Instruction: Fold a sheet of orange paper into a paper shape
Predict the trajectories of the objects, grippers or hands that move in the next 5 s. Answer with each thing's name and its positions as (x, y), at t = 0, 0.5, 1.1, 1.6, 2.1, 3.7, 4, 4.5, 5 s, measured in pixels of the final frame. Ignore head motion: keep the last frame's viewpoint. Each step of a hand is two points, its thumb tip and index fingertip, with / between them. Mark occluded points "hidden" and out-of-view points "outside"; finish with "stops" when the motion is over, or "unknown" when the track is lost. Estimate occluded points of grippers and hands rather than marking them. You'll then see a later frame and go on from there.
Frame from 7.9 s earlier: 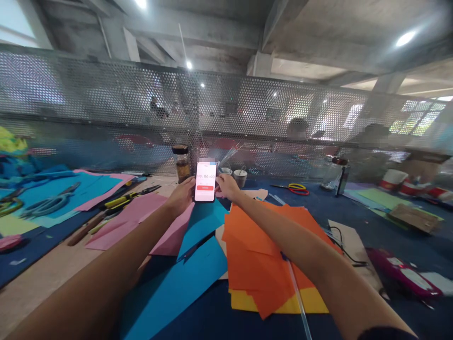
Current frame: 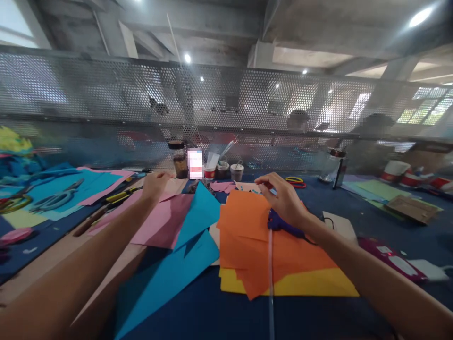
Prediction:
blue glue gun with glue stick: (280, 223) (280, 223) (278, 219) (299, 193) (299, 187) (309, 193) (307, 193) (307, 194) (317, 198)
left hand: (175, 170)/(171, 169) (201, 233)/(203, 220) (232, 259)/(240, 241) (228, 261)/(239, 247) (208, 226)/(205, 208) unknown
right hand: (261, 185)/(255, 185) (296, 213)/(289, 212) (292, 227)/(284, 218) (309, 204)/(306, 193) (306, 196)/(305, 187) (307, 198)/(312, 193) (305, 199)/(310, 193) (304, 200)/(309, 195) (297, 213)/(294, 205)

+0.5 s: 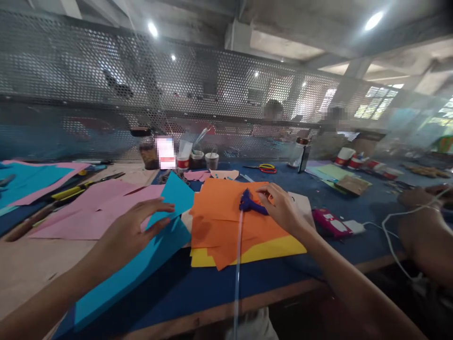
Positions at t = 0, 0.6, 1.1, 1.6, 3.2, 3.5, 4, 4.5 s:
blue glue gun with glue stick: (250, 204) (249, 202) (266, 177) (268, 172) (277, 178) (275, 178) (275, 179) (280, 180)
left hand: (169, 220)/(173, 208) (204, 242)/(213, 225) (201, 243)/(212, 230) (179, 213)/(177, 197) unknown
right hand: (261, 194)/(256, 194) (260, 208)/(255, 201) (274, 186)/(273, 177) (273, 180)/(273, 172) (276, 183)/(280, 178) (274, 183)/(278, 178) (273, 184)/(278, 179) (264, 195)/(262, 188)

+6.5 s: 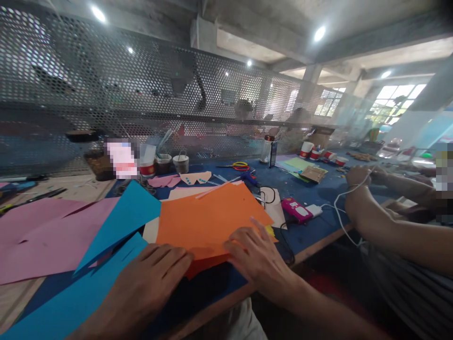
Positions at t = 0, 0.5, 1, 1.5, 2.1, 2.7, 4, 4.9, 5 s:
orange paper sheet: (203, 229) (201, 237) (202, 244) (204, 238) (204, 237) (203, 238) (200, 241) (193, 246) (193, 246)
left hand: (176, 265)/(191, 261) (152, 280)/(162, 266) (178, 295)/(187, 273) (156, 274)/(166, 263) (168, 253)/(168, 251) (171, 247)/(173, 243) (176, 266)/(187, 264) (162, 298)/(178, 281) (160, 296)/(177, 282)
right hand: (237, 252)/(227, 247) (246, 242)/(231, 248) (236, 264)/(222, 264) (232, 257)/(227, 254) (238, 241)/(240, 249) (239, 234)/(251, 245) (235, 255)/(227, 260) (253, 209)/(255, 200) (253, 208)/(255, 200)

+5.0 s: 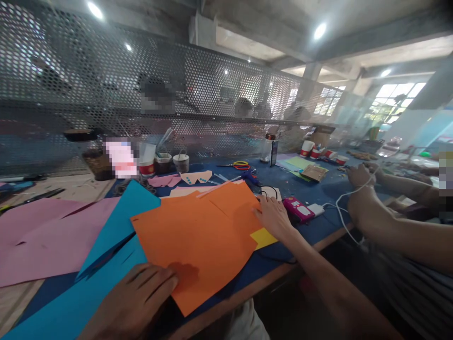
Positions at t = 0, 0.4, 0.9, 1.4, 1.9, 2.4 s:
orange paper sheet: (194, 246) (193, 246) (190, 243) (193, 241) (189, 237) (189, 239)
stack of orange and yellow paper: (244, 212) (245, 213) (246, 214) (250, 235) (250, 259) (251, 263)
left hand: (162, 298)/(180, 283) (165, 296)/(181, 280) (158, 292)/(178, 276) (158, 286)/(178, 274) (164, 289)/(185, 277) (162, 296)/(189, 277)
right hand: (254, 207)/(257, 199) (252, 203)/(256, 196) (252, 203)/(255, 192) (252, 217)/(251, 200) (255, 223)/(250, 205) (253, 216)/(248, 208)

